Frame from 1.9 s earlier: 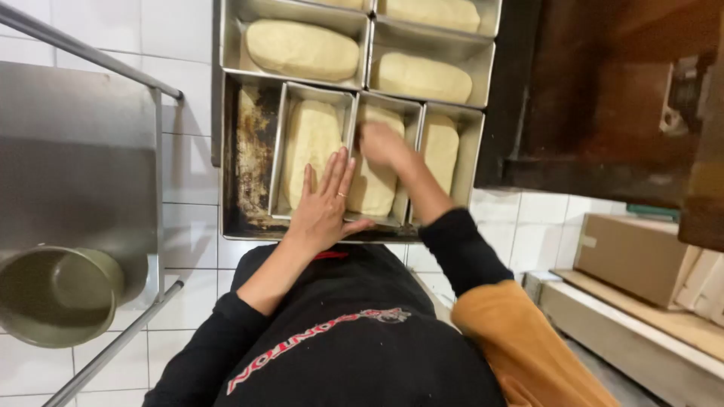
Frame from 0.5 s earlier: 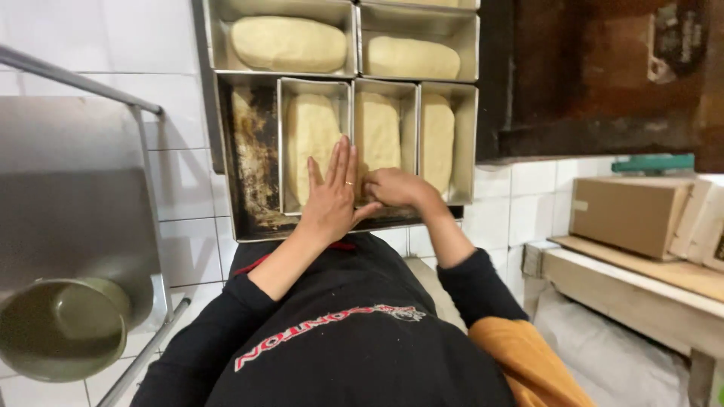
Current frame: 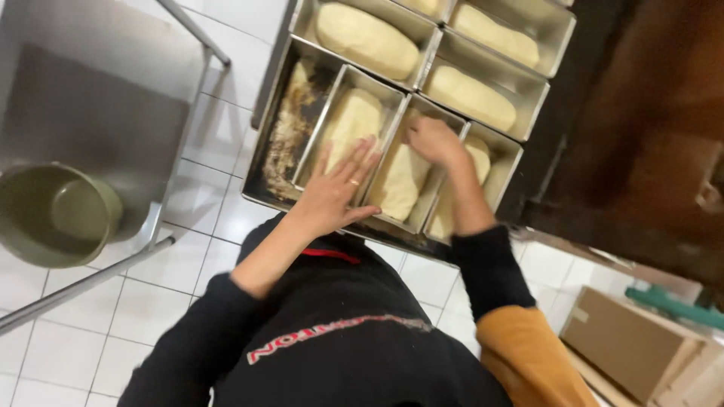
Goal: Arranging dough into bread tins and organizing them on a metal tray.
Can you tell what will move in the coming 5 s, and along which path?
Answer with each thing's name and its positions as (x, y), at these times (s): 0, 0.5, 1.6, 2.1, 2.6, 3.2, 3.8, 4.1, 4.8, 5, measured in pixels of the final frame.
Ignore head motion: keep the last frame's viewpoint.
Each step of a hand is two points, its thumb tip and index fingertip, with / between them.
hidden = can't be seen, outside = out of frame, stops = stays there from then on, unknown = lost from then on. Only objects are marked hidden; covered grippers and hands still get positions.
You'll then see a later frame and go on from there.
pair of metal loaf tins with dough: (379, 153) (379, 153) (379, 153) (379, 153) (379, 153) (379, 153) (369, 171) (354, 168) outside outside
pair of metal loaf tins with dough: (368, 28) (368, 28) (368, 28) (368, 28) (368, 28) (368, 28) (368, 28) (343, 32) (311, 83) (316, 136)
left hand: (382, 213)/(379, 152) (315, 204)/(306, 125) (306, 191)/(292, 105) (306, 195)/(292, 107) (306, 194)/(292, 105) (300, 205)/(289, 115) (369, 164)/(366, 162) (349, 166)/(347, 168) outside outside
right hand: (411, 132)/(409, 143) (317, 149)/(318, 147) (314, 126)/(314, 135) (331, 108)/(335, 113) (309, 119)/(313, 124) (301, 174)/(299, 169) (394, 0)/outside (350, 29)/(351, 16) (299, 64)/(311, 72) (313, 117)/(325, 133)

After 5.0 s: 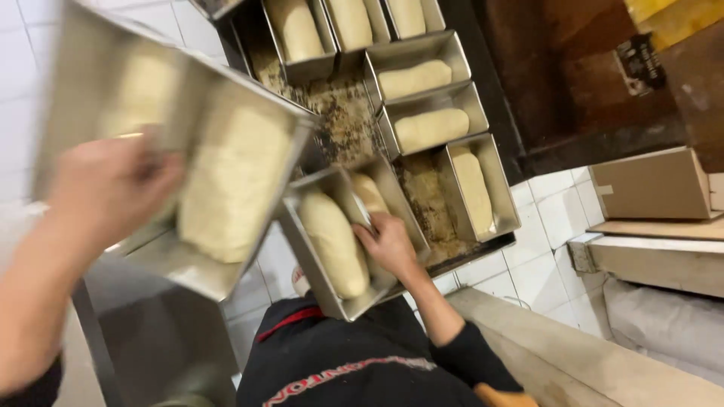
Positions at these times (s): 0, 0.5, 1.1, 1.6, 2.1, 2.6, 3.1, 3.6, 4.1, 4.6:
pair of metal loaf tins with dough: (170, 153) (330, 137) (305, 107) (320, 139) stops
pair of metal loaf tins with dough: (354, 235) (388, 249) (372, 218) (378, 224) (378, 224) (373, 238) (381, 231) (380, 239) stops
left hand: (166, 155)/(148, 157) (338, 137)/(333, 134) (331, 131)/(332, 113) (459, 236)/(450, 229) (414, 234)/(400, 220) (389, 265)/(367, 257) (409, 288)/(391, 261) (406, 288)/(387, 256) (408, 288)/(383, 250) (416, 285)/(376, 238)
right hand: (357, 228)/(370, 232) (382, 244)/(391, 247) (375, 221)/(385, 224) (451, 114)/(463, 116) (493, 181)/(502, 178) (404, 238)/(402, 216) (390, 233)/(389, 210) (391, 258)/(389, 217) (394, 241)/(396, 243) (391, 269)/(395, 268)

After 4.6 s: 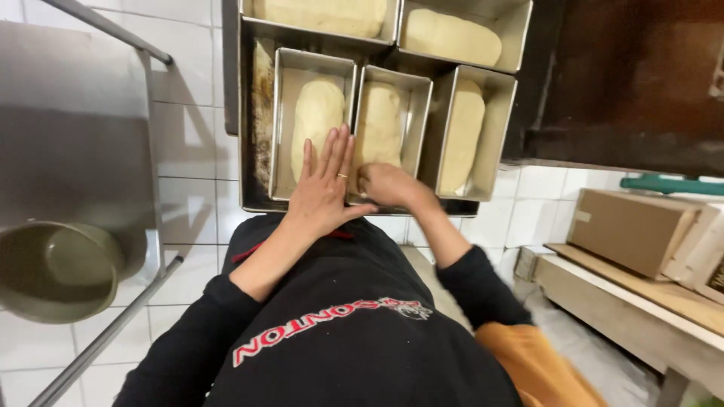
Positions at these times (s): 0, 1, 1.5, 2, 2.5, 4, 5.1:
left hand: (377, 211)/(352, 136) (369, 205)/(350, 132) (371, 205)/(351, 132) (373, 205)/(349, 132) (376, 204)/(353, 133) (377, 207)/(355, 138) (362, 209)/(342, 138)
right hand: (358, 183)/(364, 186) (360, 102)/(360, 114) (369, 87)/(370, 102) (368, 138)/(361, 136) (369, 177)/(364, 176) (374, 135)/(371, 140) (355, 134)/(354, 145)

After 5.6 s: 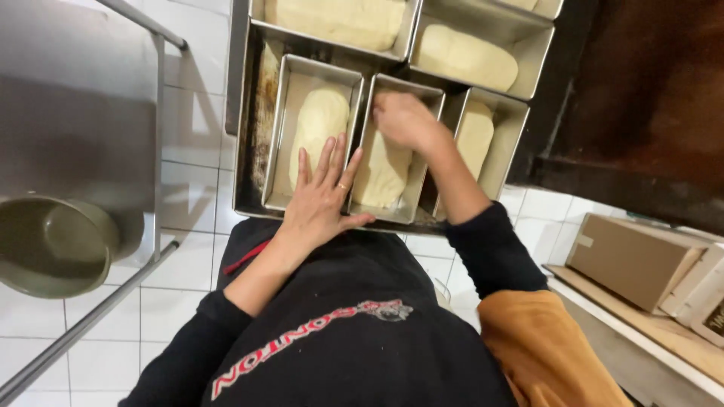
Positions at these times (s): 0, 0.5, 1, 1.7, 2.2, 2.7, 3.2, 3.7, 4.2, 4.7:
left hand: (372, 221)/(361, 149) (322, 216)/(297, 131) (310, 217)/(274, 125) (316, 221)/(282, 133) (320, 216)/(281, 127) (320, 210)/(280, 125) (323, 210)/(282, 126) (324, 211)/(286, 125) (334, 208)/(288, 122) (333, 215)/(292, 125)
right hand: (375, 111)/(380, 120) (301, 114)/(323, 92) (298, 169)/(311, 123) (312, 142)/(317, 139) (298, 174)/(303, 175) (298, 145)/(302, 144) (308, 108)/(314, 119) (329, 74)/(332, 87) (316, 119)/(312, 119) (313, 170)/(314, 170)

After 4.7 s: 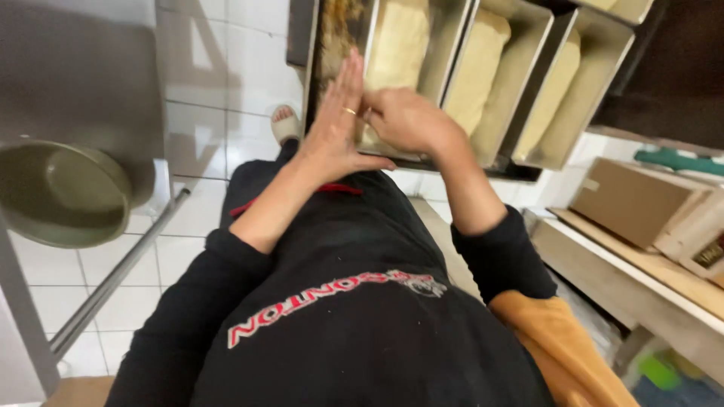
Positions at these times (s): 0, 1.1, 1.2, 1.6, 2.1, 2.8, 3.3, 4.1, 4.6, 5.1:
pair of metal loaf tins with dough: (452, 79) (452, 79) (452, 79) (452, 79) (434, 53) (431, 122) (427, 78) (416, 50) stops
left hand: (392, 169)/(362, 61) (390, 162)/(361, 62) (390, 156)/(357, 63) (383, 157)/(345, 63) (438, 71)/(406, 34) (410, 128)/(400, 111) (424, 96)/(414, 93) (407, 160)/(405, 77) (417, 167)/(414, 70) (421, 173)/(412, 61)
right hand: (373, 116)/(369, 116) (407, 25)/(408, 44) (385, 40)/(384, 47) outside/(400, 11) (599, 134)/(590, 125) (638, 177)/(625, 170) (475, 168)/(480, 156) (430, 3)/(430, 13) (429, 86)/(416, 97) (411, 126)/(406, 129)

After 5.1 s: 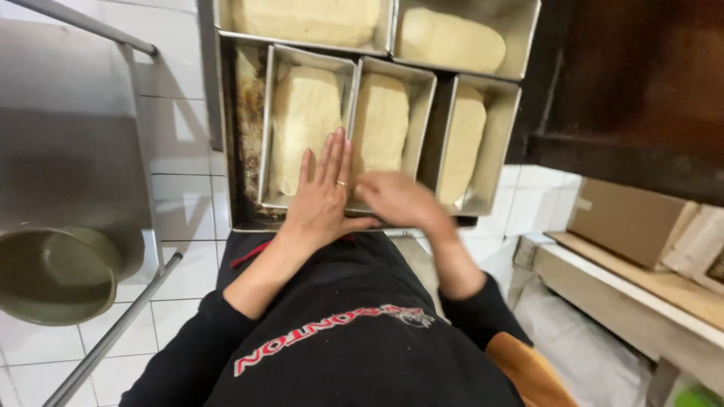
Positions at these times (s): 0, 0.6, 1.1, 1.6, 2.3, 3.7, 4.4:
left hand: (377, 228)/(350, 141) (380, 221)/(352, 142) (372, 218)/(349, 145) (318, 216)/(270, 129) (310, 215)/(266, 127) stops
right hand: (359, 190)/(361, 191) (361, 140)/(365, 139) (387, 98)/(387, 107) (301, 143)/(302, 154) (282, 181)/(285, 186) (291, 145)/(292, 149) (294, 151)/(299, 161)

